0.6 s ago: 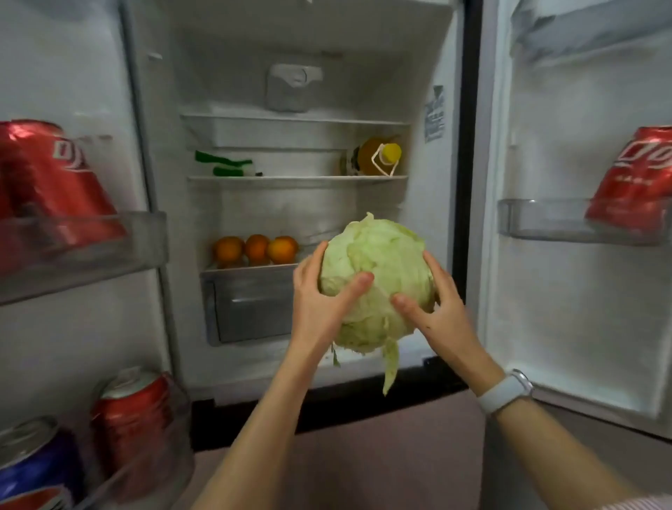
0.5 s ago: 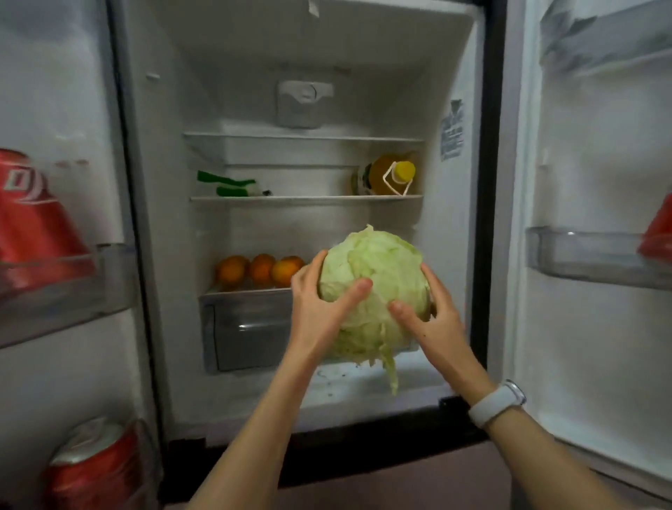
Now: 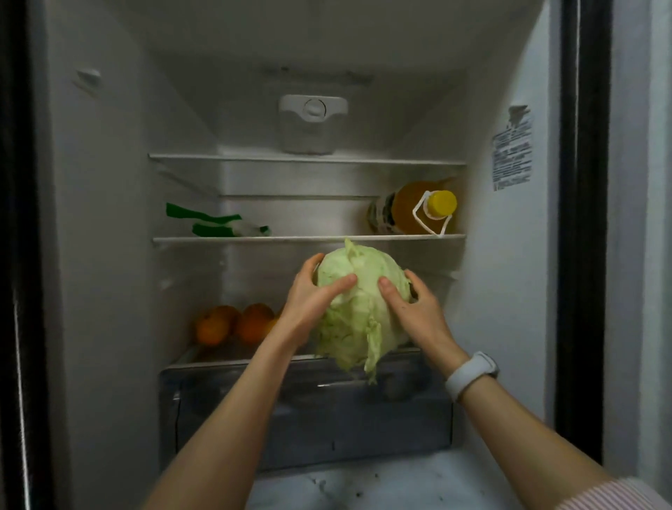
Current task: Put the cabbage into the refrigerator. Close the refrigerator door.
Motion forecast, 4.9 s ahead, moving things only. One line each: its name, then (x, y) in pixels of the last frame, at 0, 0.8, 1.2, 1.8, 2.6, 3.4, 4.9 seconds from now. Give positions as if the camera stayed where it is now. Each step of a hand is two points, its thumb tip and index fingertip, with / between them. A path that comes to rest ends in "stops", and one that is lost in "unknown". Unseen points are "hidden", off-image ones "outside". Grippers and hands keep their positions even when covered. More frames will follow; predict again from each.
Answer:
green cabbage: (362, 303) (350, 305) (356, 296) (353, 296) (339, 296) stops
pink refrigerator door with a cream sheet and blue-green label: (646, 252) (646, 252) (646, 252) (646, 252) (646, 252) (662, 264) (501, 235)
left hand: (359, 276)/(329, 252) (359, 340)/(321, 270) (346, 325)/(338, 266) (343, 315)/(331, 280) unknown
right hand: (380, 279)/(395, 266) (363, 331)/(379, 272) (357, 323)/(380, 283) (385, 323)/(386, 299) unknown

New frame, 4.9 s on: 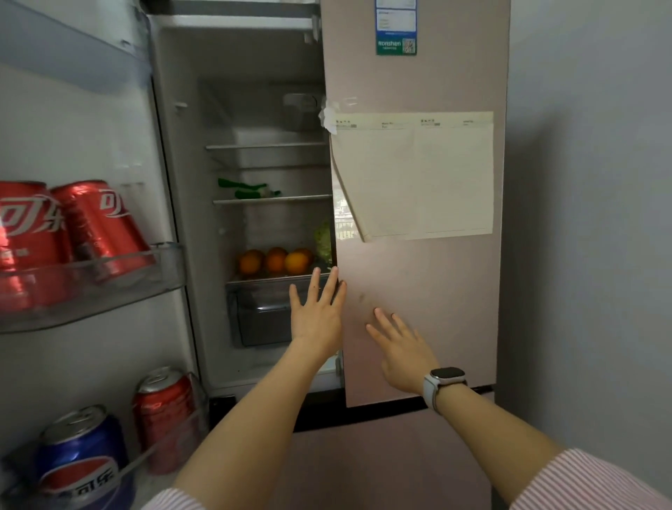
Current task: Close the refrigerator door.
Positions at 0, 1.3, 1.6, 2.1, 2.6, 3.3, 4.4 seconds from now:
pink refrigerator door with a cream sheet and blue-green label: (415, 189) (414, 217) stops
pink refrigerator door with torn white paper: (84, 252) (56, 281) (129, 301) (221, 247) (230, 229) (233, 212) (232, 225)
left hand: (344, 317)/(345, 275) outside outside/(79, 437) (297, 388)/(276, 316) (311, 370)/(310, 298) (297, 337)/(308, 295) (309, 317)/(300, 265)
right hand: (386, 353)/(367, 318) outside/(127, 460) (221, 456)/(231, 391) (307, 354)/(319, 324) (323, 346)/(329, 307) (326, 335)/(376, 279) (343, 325)/(365, 281)

